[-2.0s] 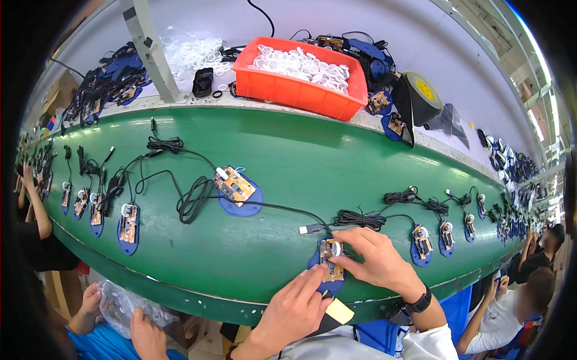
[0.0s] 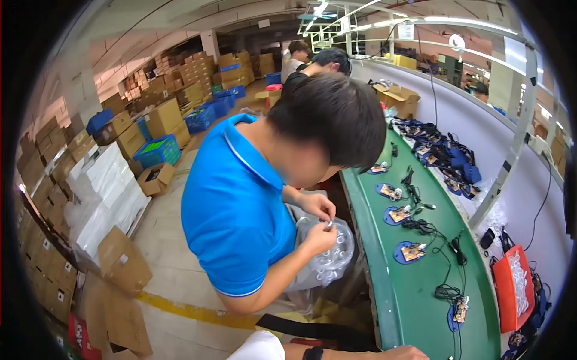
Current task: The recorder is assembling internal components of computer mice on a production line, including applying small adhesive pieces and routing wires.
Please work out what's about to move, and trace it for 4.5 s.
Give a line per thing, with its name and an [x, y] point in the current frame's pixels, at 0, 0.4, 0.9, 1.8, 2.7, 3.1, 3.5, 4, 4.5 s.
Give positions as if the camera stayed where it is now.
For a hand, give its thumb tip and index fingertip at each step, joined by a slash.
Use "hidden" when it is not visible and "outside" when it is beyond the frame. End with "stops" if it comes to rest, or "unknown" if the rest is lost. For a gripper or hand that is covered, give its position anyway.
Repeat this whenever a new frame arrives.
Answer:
left hand: outside outside outside outside outside outside outside outside outside/[420, 350]
right hand: outside outside outside outside outside outside outside outside [446, 313]/[451, 301]

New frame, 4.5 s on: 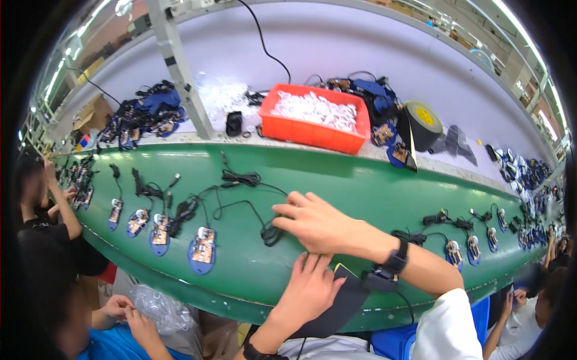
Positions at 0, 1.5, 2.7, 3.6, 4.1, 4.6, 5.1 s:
blue mouse base with circuit board and cable: hidden [382, 278] [399, 263] [416, 256] stops
blue mouse base with circuit board and cable: hidden [305, 244] [323, 252] stops
black adhesive sheet with yellow backing: [335, 303] [322, 311] [320, 314] [332, 299] [334, 310] [321, 316] [281, 310]
handful of white plastic rings: hidden hidden hidden hidden hidden [331, 110] [378, 276]
left hand: [338, 281]/[324, 276] [320, 296]/[304, 292] [314, 298]/[301, 292] [318, 298]/[311, 284] [323, 305]/[316, 292] [313, 304]/[307, 295] [262, 299]/[253, 308]
right hand: [296, 231]/[284, 221] [328, 246]/[320, 240] [415, 239]/[404, 214] [340, 127]/[339, 124] [332, 130]/[325, 125] [326, 112]/[325, 111] [377, 249]/[371, 255]

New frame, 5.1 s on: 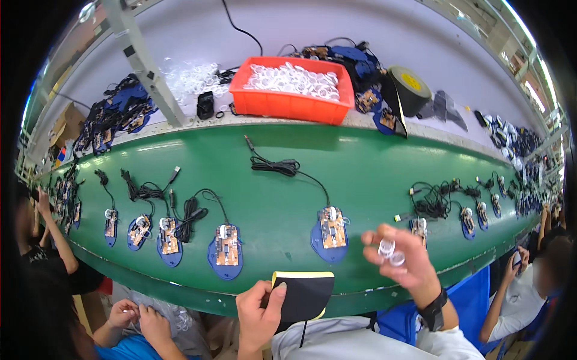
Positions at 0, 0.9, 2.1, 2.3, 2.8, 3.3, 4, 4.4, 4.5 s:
blue mouse base with circuit board and cable: [331, 234] [331, 234] [331, 234] [331, 234] [331, 234] [346, 232] stops
black adhesive sheet with yellow backing: [302, 295] [305, 301] [293, 297] [336, 314] [339, 300] [341, 293] [343, 287] [345, 291] [344, 292]
handful of white plastic rings: [391, 253] [361, 282] [393, 286] [397, 239] [375, 232] [373, 236] [374, 230] stops
small black adhesive piece: hidden hidden hidden [374, 237] [356, 234] stops
left hand: [283, 287]/[275, 297] [304, 299]/[299, 294] [296, 291]/[289, 287] [337, 316]/[332, 304] [348, 290]/[333, 279] [349, 288]/[333, 278] [352, 278]/[336, 269] stops
right hand: [388, 226]/[383, 233] [330, 300]/[327, 279] [360, 288]/[366, 282] [372, 239]/[373, 233] [356, 234]/[354, 227] [354, 236]/[352, 230] [356, 235]/[354, 230] [354, 234]/[360, 207] [352, 234]/[357, 209]

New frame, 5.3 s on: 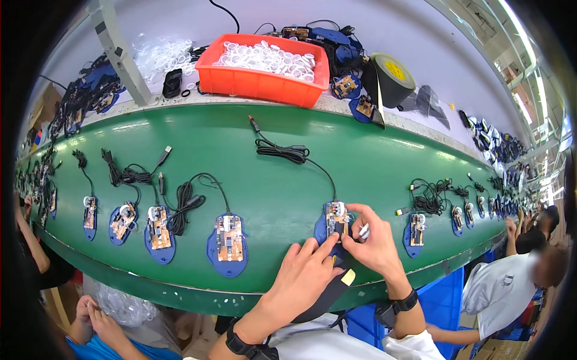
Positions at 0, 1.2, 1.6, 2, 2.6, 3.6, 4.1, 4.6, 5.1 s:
blue mouse base with circuit board and cable: [334, 228] [330, 229] [367, 195] stops
blue mouse base with circuit board and cable: [228, 244] [228, 244] [232, 240] [228, 238] [228, 238] [234, 237] stops
black adhesive sheet with yellow backing: [327, 293] [298, 307] [247, 299] [230, 298] [237, 303] [256, 302] stops
handful of white plastic rings: [363, 231] hidden hidden [289, 282] [286, 239] [272, 246] [271, 241] [271, 237] [279, 241]
small black adhesive piece: [339, 229] hidden [373, 197] stops
small black adhesive piece: hidden hidden hidden hidden [244, 238] [234, 244] [235, 242] stops
left hand: [338, 274]/[322, 263] [296, 307]/[277, 297] [248, 288]/[227, 281] [232, 290]/[225, 285] [228, 296]/[221, 292] [262, 291]/[235, 284] [261, 288]/[238, 273] stops
right hand: [344, 234]/[347, 208] [326, 232]/[332, 211] [342, 223]/[339, 217] [256, 292]/[247, 276] [260, 245]/[260, 239] [251, 245]/[247, 240] [252, 239]/[250, 236] [249, 239]/[254, 201] [256, 243]/[257, 209]

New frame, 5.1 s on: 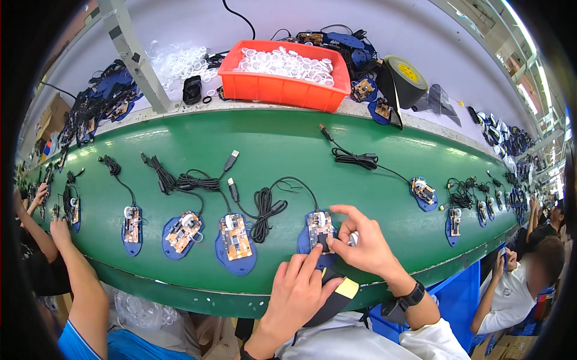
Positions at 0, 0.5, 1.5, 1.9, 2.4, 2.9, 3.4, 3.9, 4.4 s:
blue mouse base with circuit board and cable: [318, 238] [318, 239] [392, 226] stops
blue mouse base with circuit board and cable: [235, 243] [235, 243] [235, 243] [235, 243] [235, 243] [259, 238] [261, 237] [264, 237] [266, 237]
black adhesive sheet with yellow backing: [333, 296] [330, 298] [293, 298] [279, 304] [271, 299] [295, 305] stops
handful of white plastic rings: [353, 238] [350, 255] [350, 269] [322, 282] [321, 262] [320, 244] [314, 247] stops
small black adhesive piece: [324, 242] [399, 229] stops
left hand: [337, 282]/[314, 275] [336, 283]/[314, 274] [282, 287]/[271, 287] [269, 291]/[257, 297] [261, 282]/[255, 293] [295, 298]/[274, 292] [300, 296]/[273, 292] stops
right hand: [332, 243]/[331, 211] [334, 262]/[328, 216] [319, 279]/[311, 263] [288, 294]/[283, 284] [293, 303]/[281, 302] [295, 244]/[293, 238] stops

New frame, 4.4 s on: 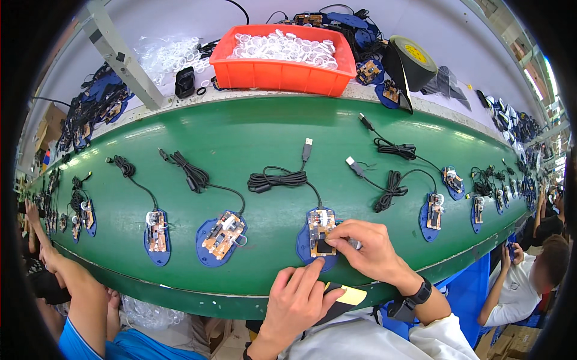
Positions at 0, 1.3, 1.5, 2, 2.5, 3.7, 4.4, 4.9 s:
blue mouse base with circuit board and cable: [318, 238] [321, 235] [322, 234] [321, 236] [363, 213] stops
blue mouse base with circuit board and cable: [221, 238] [221, 238] [221, 238] [222, 240] [259, 244] [259, 244] [266, 240] [267, 239]
black adhesive sheet with yellow backing: [340, 300] [340, 300] [341, 298] [297, 296] [292, 299] [282, 296] [305, 296] [305, 292]
handful of white plastic rings: [356, 244] [356, 233] [357, 233] [361, 241] [366, 250] [323, 276] [312, 244] hidden
small black adhesive piece: [325, 246] [327, 239] [328, 238] [328, 236] [370, 215] stops
left hand: [342, 289]/[314, 287] [342, 283]/[317, 280] [340, 281]/[318, 278] [288, 287]/[270, 284] [282, 291]/[269, 293] [283, 297]/[272, 299] [295, 294]/[276, 289] [295, 288]/[272, 287]
right hand: [333, 242]/[331, 237] [334, 234]/[345, 195] [336, 232]/[348, 194] [323, 245]/[330, 203] [338, 250]/[330, 240] [296, 275]/[290, 271] [291, 245]/[287, 240] [286, 247]/[283, 240]

